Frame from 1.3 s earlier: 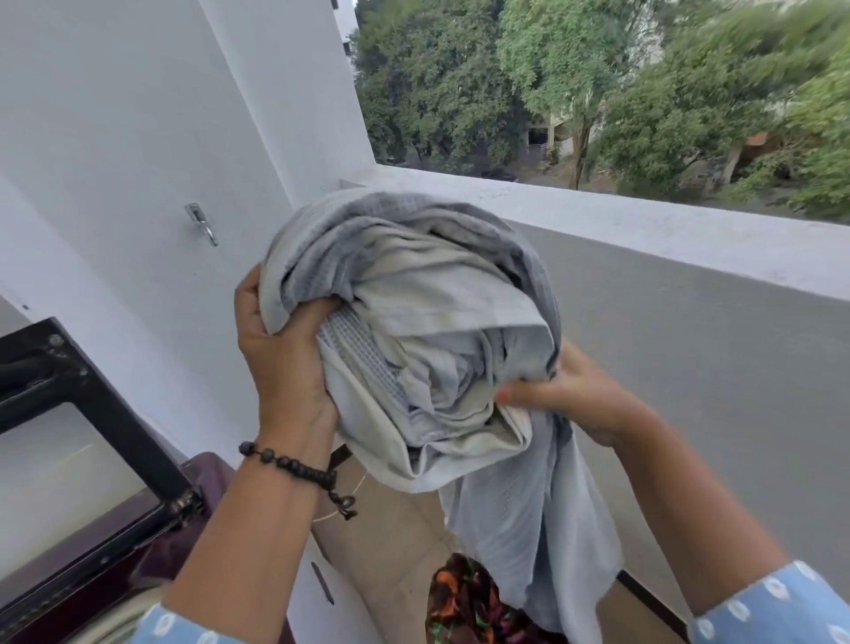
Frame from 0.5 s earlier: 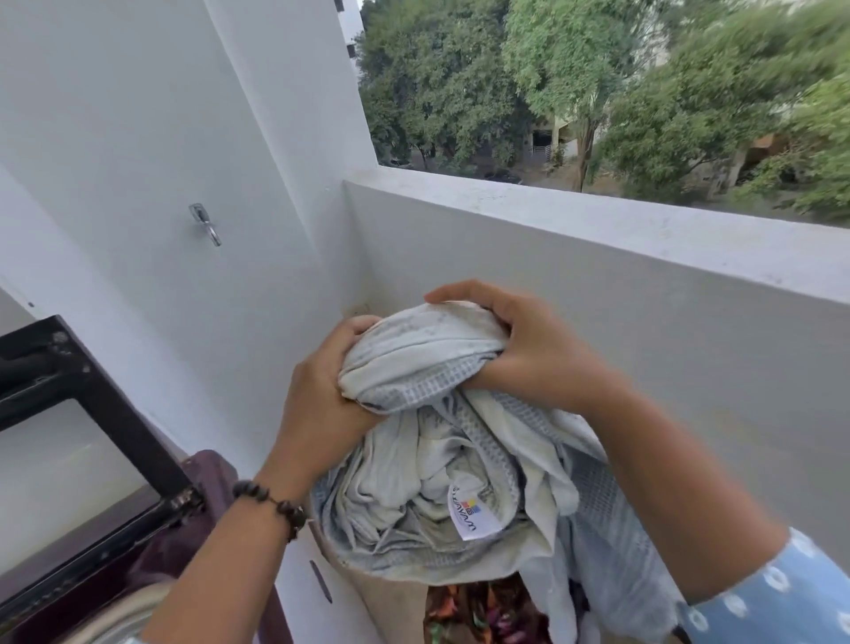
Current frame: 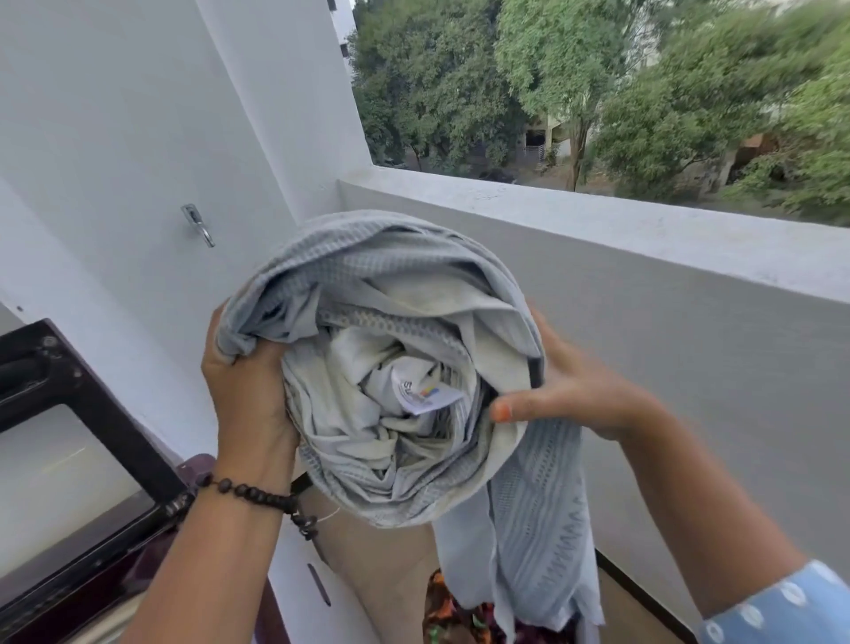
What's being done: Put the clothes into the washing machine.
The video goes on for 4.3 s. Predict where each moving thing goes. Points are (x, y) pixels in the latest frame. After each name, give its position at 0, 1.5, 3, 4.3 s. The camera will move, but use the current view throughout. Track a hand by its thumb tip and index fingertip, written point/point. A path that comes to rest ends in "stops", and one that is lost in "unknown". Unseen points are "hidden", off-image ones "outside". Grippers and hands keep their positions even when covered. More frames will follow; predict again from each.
light grey patterned sheet: (398, 372) (405, 416) (433, 362) outside
left hand: (299, 315)/(272, 289) (305, 318)/(258, 275) (324, 340)/(282, 311) outside
right hand: (475, 414)/(474, 289) (517, 423)/(477, 326) (559, 413)/(521, 313) (94, 620)/(124, 561)

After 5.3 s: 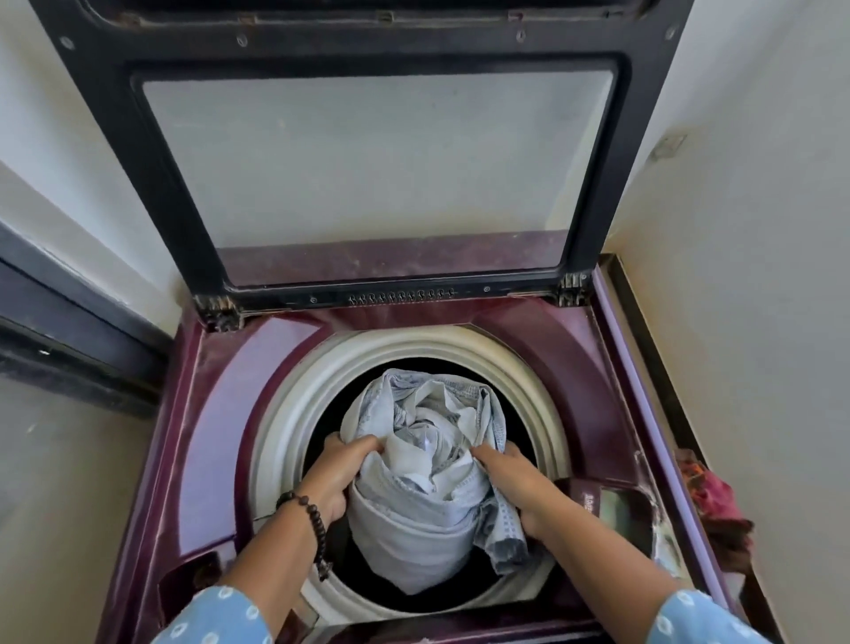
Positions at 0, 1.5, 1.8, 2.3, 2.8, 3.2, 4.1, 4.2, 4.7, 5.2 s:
light grey patterned sheet: (425, 471) (454, 419) stops
brown, pink and orange floral blanket: (715, 511) (715, 511) (715, 511) (715, 511) (715, 511) (715, 511) (686, 502) (682, 503) (709, 499) (781, 511)
left hand: (390, 442)/(367, 433) (461, 476)/(458, 455) (529, 444)/(520, 449) (798, 488)/(810, 465) (847, 569)/(843, 544) (768, 533)/(763, 510) (663, 499)/(657, 485) (659, 500)/(654, 487) (673, 502)/(678, 483) (729, 526)/(725, 522)
right hand: (468, 444)/(481, 440) (470, 463)/(461, 456) (543, 455)/(534, 438) (792, 483)/(787, 482) (827, 591)/(822, 592) (767, 570)/(755, 575) (669, 494)/(667, 480) (672, 493)/(670, 476) (680, 503)/(681, 499) (789, 526)/(804, 526)

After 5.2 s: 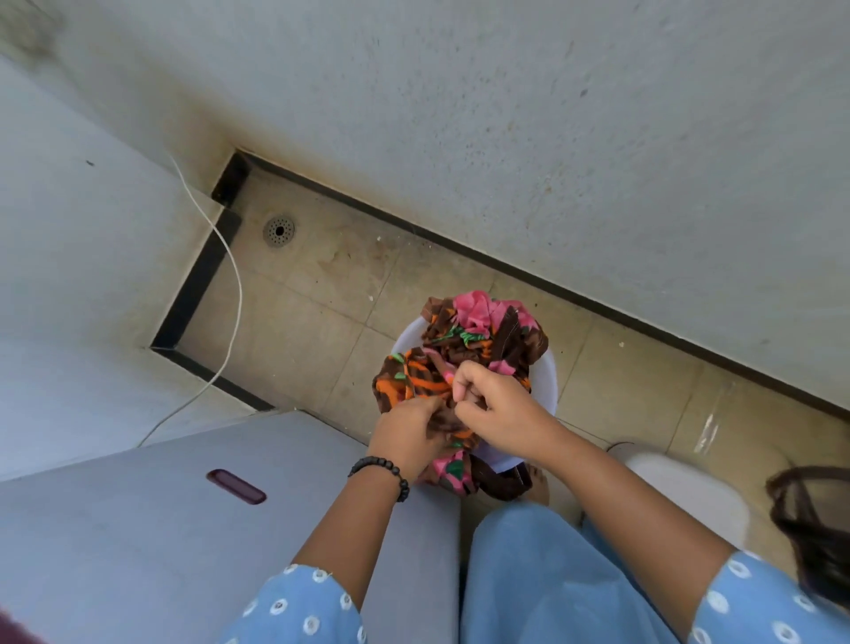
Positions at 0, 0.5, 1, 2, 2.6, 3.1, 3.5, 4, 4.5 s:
brown, pink and orange floral blanket: (458, 372) (479, 487) outside hidden hidden hidden hidden hidden hidden
left hand: (445, 430)/(447, 416) (436, 502)/(442, 464) outside outside unknown
right hand: (460, 404)/(460, 404) (587, 642)/outside outside unknown

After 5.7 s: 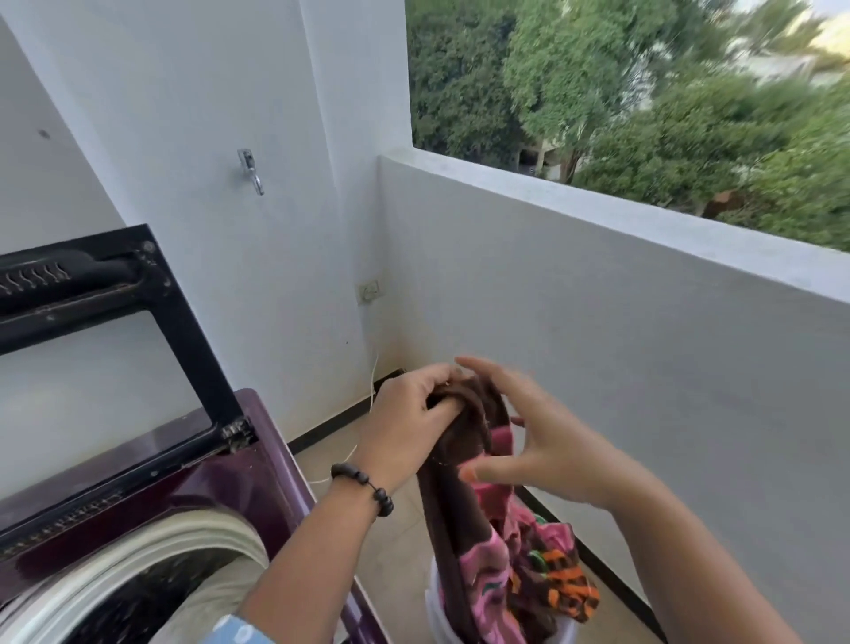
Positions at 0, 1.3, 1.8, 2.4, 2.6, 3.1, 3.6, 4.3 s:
brown, pink and orange floral blanket: (489, 524) (487, 503) (544, 454) (496, 515) (512, 492) (548, 431) (510, 495) (475, 508)
left hand: (461, 394)/(476, 393) (490, 373)/(503, 366) (482, 491)/(487, 476) (488, 395)/(488, 371) (484, 451)/(489, 418) (446, 413)/(460, 419) (502, 394)/(499, 383) (476, 390)/(494, 380)
right hand: (461, 464)/(450, 363) (453, 421)/(462, 379) (591, 271)/(598, 280) (468, 430)/(466, 398) (496, 376)/(498, 370) (591, 294)/(586, 291) (497, 387)/(500, 371) (461, 441)/(454, 393)

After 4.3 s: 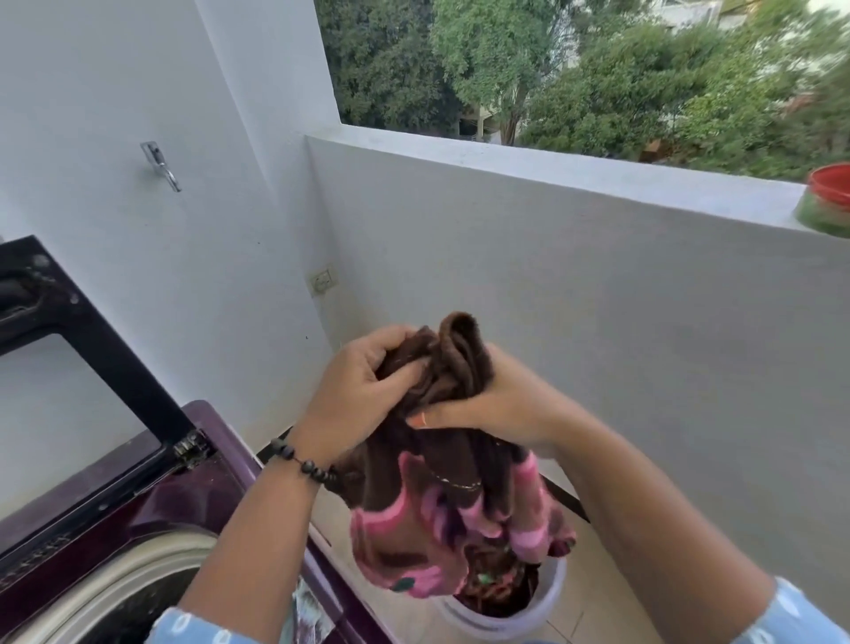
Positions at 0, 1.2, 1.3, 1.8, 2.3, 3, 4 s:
brown, pink and orange floral blanket: (445, 485) (490, 490) (492, 484) (423, 411) (434, 352) (449, 435) (435, 441)
left hand: (430, 362)/(447, 349) (517, 389)/(468, 308) (517, 384)/(476, 327) (354, 271)/(358, 275) (283, 276)/(307, 265) (371, 358)/(280, 299) (381, 365)/(352, 324)
right hand: (421, 418)/(408, 370) (481, 297)/(430, 260) (516, 282)/(459, 250) (434, 473)/(423, 443) (484, 383)/(474, 330) (463, 431)/(450, 408) (424, 467)/(429, 390)

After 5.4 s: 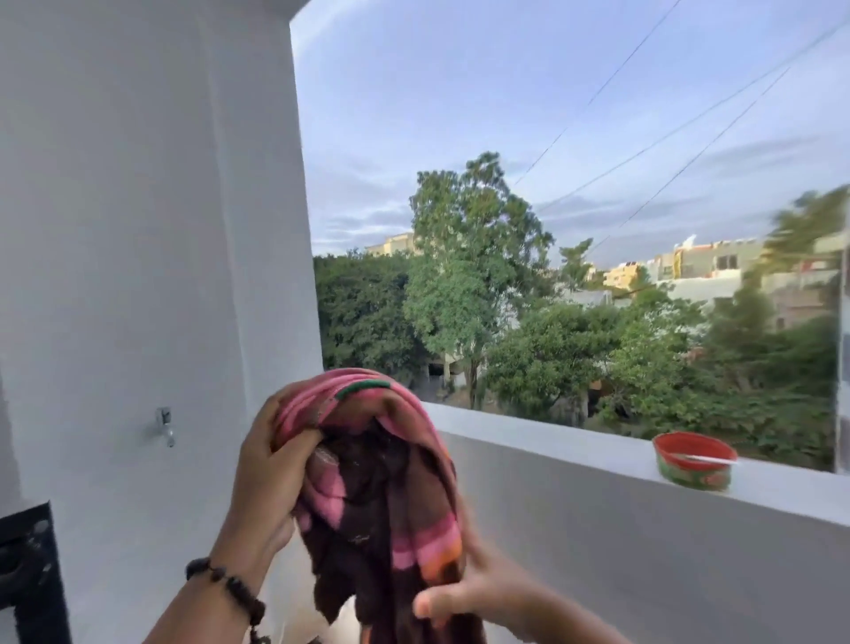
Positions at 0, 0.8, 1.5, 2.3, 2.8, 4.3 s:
brown, pink and orange floral blanket: (382, 485) (334, 578) outside (380, 560) (421, 611) (410, 570)
left hand: (317, 435)/(322, 393) (232, 606)/(249, 554) (318, 614)/(305, 541) (353, 566)/(303, 551) (426, 603)/(385, 499) (389, 533)/(371, 495)
right hand: (408, 608)/(432, 471) (387, 591)/(381, 541) outside/(359, 551) (420, 569)/(404, 518) (419, 558)/(395, 519) (413, 548)/(409, 479)

